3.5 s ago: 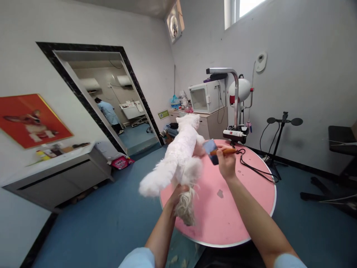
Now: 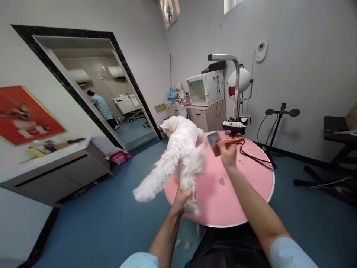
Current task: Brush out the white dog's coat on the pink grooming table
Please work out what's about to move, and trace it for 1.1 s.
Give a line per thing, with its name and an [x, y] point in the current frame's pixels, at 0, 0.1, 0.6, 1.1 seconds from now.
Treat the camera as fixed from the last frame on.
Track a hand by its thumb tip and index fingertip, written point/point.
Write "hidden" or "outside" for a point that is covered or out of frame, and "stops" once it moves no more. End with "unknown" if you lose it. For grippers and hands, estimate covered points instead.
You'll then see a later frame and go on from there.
slicker brush with wooden handle: [223, 142] [229, 148] [223, 144] [211, 152]
left hand: [191, 192]/[192, 176] [190, 192]/[193, 179] [185, 189]/[183, 193] [182, 191]/[179, 199]
right hand: [219, 147]/[222, 150] [219, 147]/[221, 149] [215, 150]/[217, 151] [210, 156]/[211, 159]

